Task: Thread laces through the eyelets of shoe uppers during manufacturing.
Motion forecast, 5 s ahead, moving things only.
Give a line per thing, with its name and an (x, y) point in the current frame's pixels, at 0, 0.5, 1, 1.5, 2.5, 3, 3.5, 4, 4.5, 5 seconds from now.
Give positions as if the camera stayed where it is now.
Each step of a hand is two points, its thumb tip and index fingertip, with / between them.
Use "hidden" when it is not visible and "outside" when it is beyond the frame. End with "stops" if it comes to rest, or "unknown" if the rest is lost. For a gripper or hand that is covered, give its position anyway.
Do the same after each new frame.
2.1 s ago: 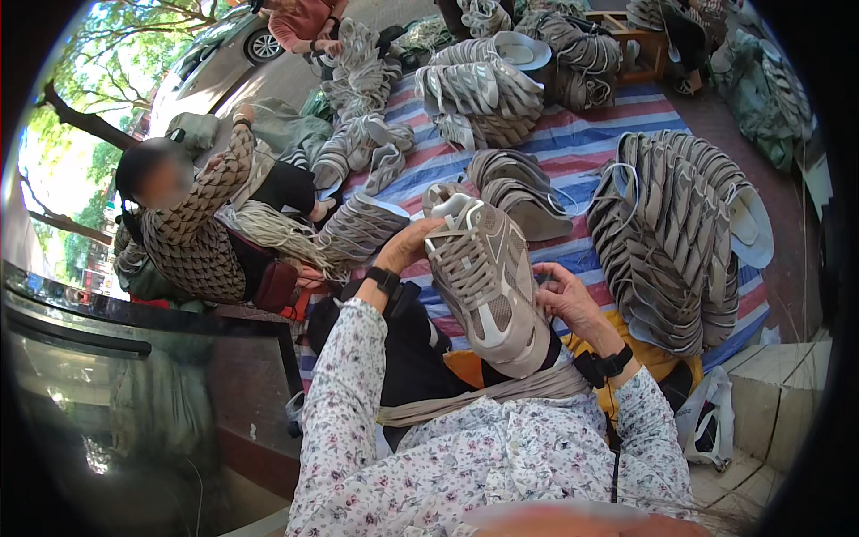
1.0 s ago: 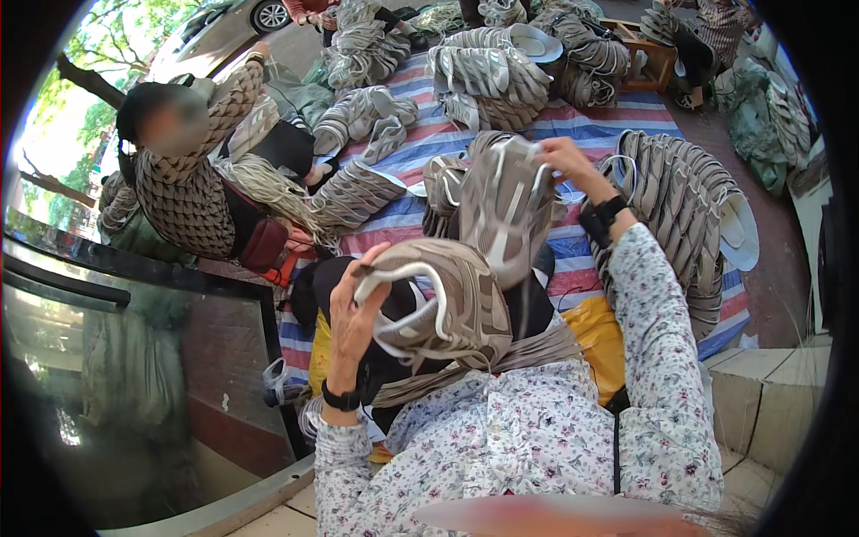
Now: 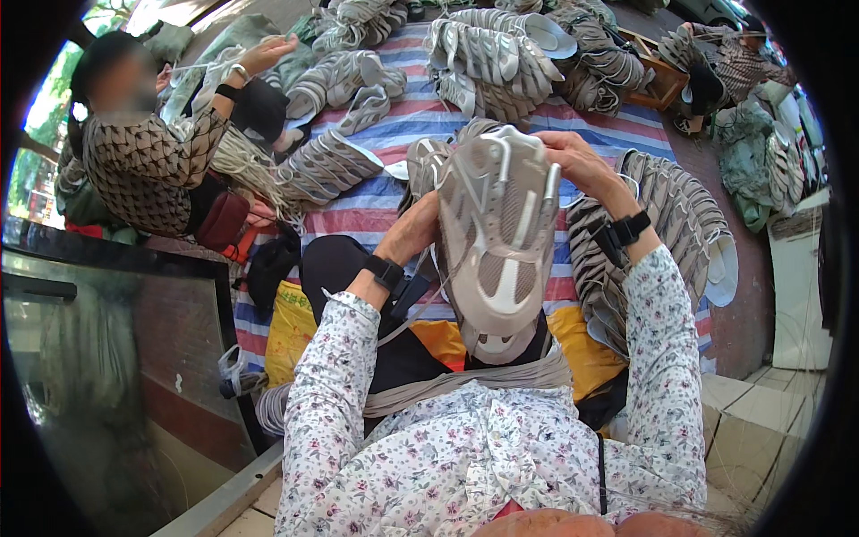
laced grey shoe upper: (494, 341) (498, 274) (489, 266) (483, 254) hidden hidden hidden hidden hidden hidden
grey Reebok shoe upper: (498, 228) (573, 200) (634, 188) (673, 257) (505, 275) (510, 278) (506, 276) (486, 275) (482, 267) (482, 267)
left hand: (451, 192)/(469, 192) (467, 190)/(480, 194) (455, 195)/(462, 183) (434, 186)/(441, 188) (469, 187)/(479, 202) (477, 189)/(489, 198) (480, 215)/(482, 192) (448, 220)/(449, 201) (352, 337)/(361, 327) (429, 382)/(437, 381)
right hand: (538, 149)/(524, 147) (594, 141)/(583, 135) (678, 168)/(672, 165) (695, 212)/(687, 201) (513, 182)/(503, 165) (527, 177)/(514, 195) (514, 180)/(500, 196) (500, 197)/(487, 184) (466, 367)/(465, 364) (482, 371)/(479, 372)

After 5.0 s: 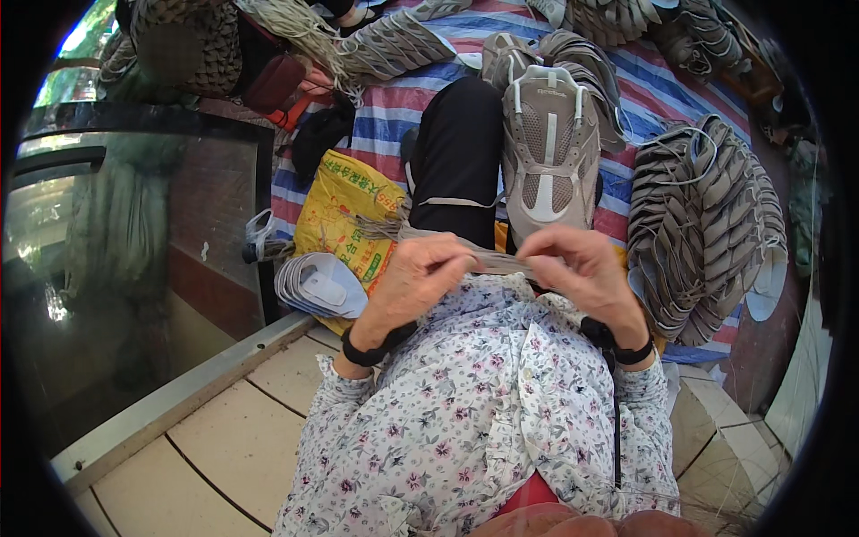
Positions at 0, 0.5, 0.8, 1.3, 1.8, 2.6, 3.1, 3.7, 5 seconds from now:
flat grey shoelace: (499, 259) (544, 179) (554, 173) (567, 167) (579, 175) (470, 157) (485, 192) (667, 282) (560, 212)
left hand: (468, 261)/(477, 263) (332, 186)/(336, 193) (317, 178)/(325, 185) (408, 159)/(413, 183) (557, 189)/(547, 212) (216, 142)/(220, 151) (179, 138)/(187, 118) unknown
right hand: (531, 263)/(527, 263) (726, 225)/(722, 216) (748, 233)/(750, 220) (695, 182)/(683, 176) (619, 179)/(613, 179) (712, 263)/(723, 258) (732, 285)/(735, 273) (683, 239)/(681, 239) (590, 174)/(584, 167)

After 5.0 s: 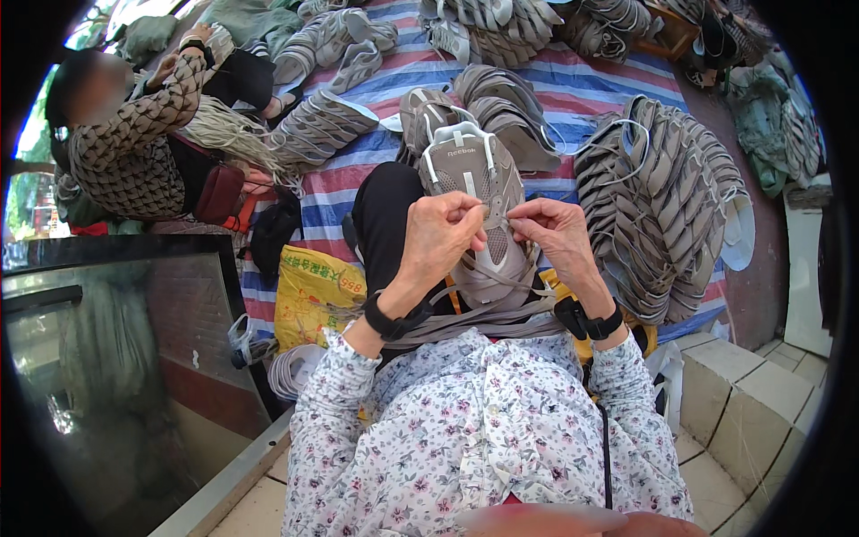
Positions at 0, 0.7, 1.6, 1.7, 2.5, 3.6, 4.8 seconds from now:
grey Reebok shoe upper: (478, 208) (474, 202) (476, 206) (476, 206) (477, 204) (500, 206) (476, 214)
flat grey shoelace: (497, 266) (500, 276) (491, 264) (492, 264) (511, 266) (522, 227) (499, 226)
left hand: (484, 209)/(485, 213) (487, 208)/(485, 217) (467, 199)/(474, 213) (467, 200)/(475, 215) (495, 203)/(490, 212) (488, 180)/(496, 193) (466, 183)/(480, 189)
right hand: (516, 220)/(509, 214) (502, 218)/(500, 212) (511, 228)/(512, 215) (510, 229)/(510, 217) (511, 216)/(514, 208) (520, 196)/(527, 196) (490, 157)/(484, 157)

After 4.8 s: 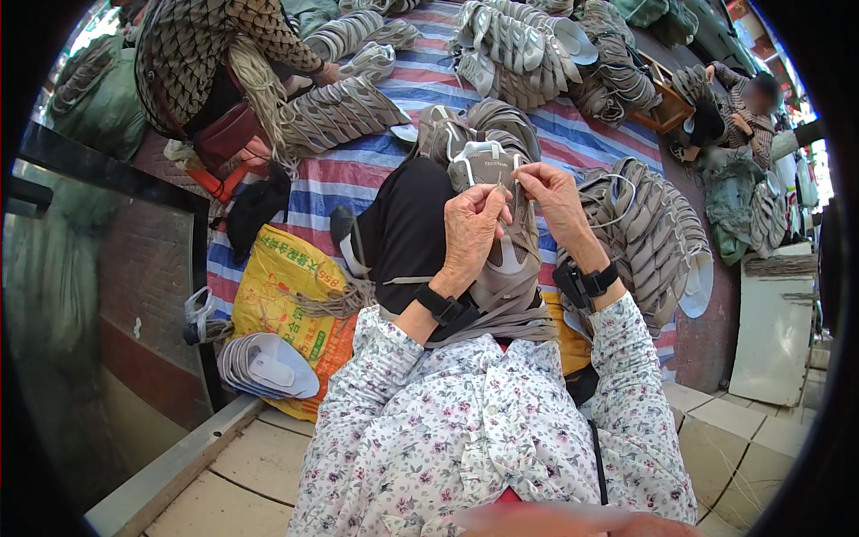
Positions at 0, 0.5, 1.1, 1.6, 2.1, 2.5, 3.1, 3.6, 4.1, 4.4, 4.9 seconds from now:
flat grey shoelace: (518, 235) (344, 201) (265, 274) (251, 273) (303, 234) (467, 216) (469, 222) (496, 232) (497, 234) (496, 234) (488, 236)
left hand: (504, 189)/(512, 198) (160, 179)/(161, 169) unknown
right hand: (521, 175)/(513, 174) (517, 182)/(508, 180) (493, 222)/(487, 214) (476, 226)/(476, 224) (557, 178)/(536, 172) (640, 248)/(641, 240) (528, 232)/(515, 228) (772, 232)/(775, 224) (522, 234)/(525, 230) (518, 232)/(522, 228) (505, 229)/(507, 224)

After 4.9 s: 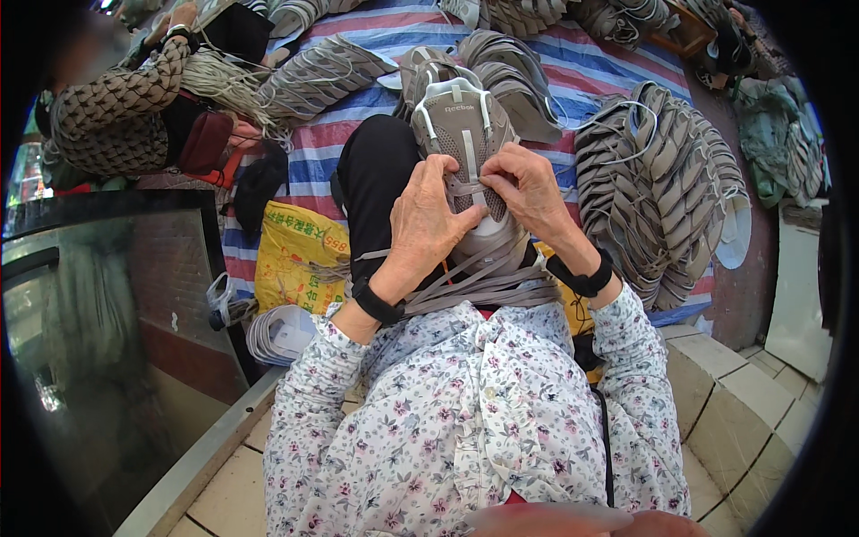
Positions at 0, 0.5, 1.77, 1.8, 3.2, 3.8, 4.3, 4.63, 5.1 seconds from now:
flat grey shoelace: (468, 189) (469, 187) (500, 182) (495, 184) (371, 216) (374, 216) (360, 225) (402, 199) (403, 197)
left hand: (477, 207)/(453, 168) (475, 207)/(455, 163) (431, 175)/(447, 192) (432, 174)/(449, 193) (180, 304)/(184, 302) (183, 304)/(189, 304) (161, 331)/(165, 331) (320, 195)/(323, 169) (333, 213)/(332, 227)
right hand: (488, 179)/(490, 173) (491, 182)/(483, 169) (440, 229)/(430, 213) (426, 245)/(415, 228) (504, 172)/(486, 156) (507, 181)/(497, 173) (497, 156)/(499, 156) (510, 161)/(510, 167) (522, 157)/(521, 161)

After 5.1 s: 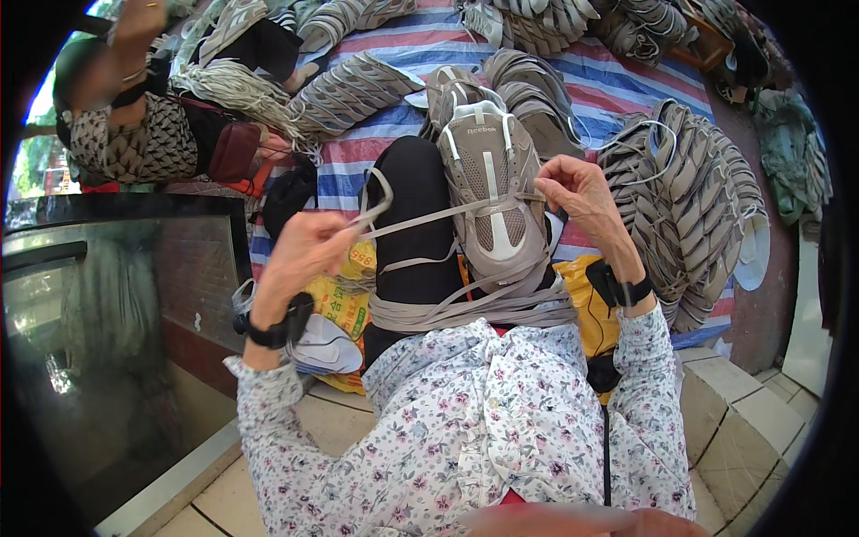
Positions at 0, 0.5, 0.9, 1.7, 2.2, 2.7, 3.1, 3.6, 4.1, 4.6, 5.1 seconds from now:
grey Reebok shoe upper: (493, 192) (486, 195) (486, 195) (475, 216) (475, 216) (475, 216) (475, 216) (475, 216) (487, 194) (482, 192) (476, 192)
flat grey shoelace: (423, 219) (434, 215) (459, 210) (442, 215) (381, 232) (424, 225) (420, 232) (470, 212) stops
left hand: (356, 232)/(355, 245) (395, 214)/(389, 215) (436, 214)/(439, 224) (419, 224)/(411, 245) (295, 234)/(304, 258) (311, 281)/(318, 292) (354, 251)/(356, 218) (443, 196)/(451, 172) (448, 226)/(454, 204) (441, 227)/(450, 213) (438, 223)/(450, 217)
right hand: (538, 180)/(538, 184) (520, 173)/(521, 176) (518, 165)/(519, 168) (483, 156)/(482, 154) (366, 213)/(373, 229) (566, 147)/(568, 152) (505, 184)/(504, 187) (558, 99)/(543, 111) (520, 196)/(515, 187) (517, 198)/(510, 191) (516, 201)/(514, 196)

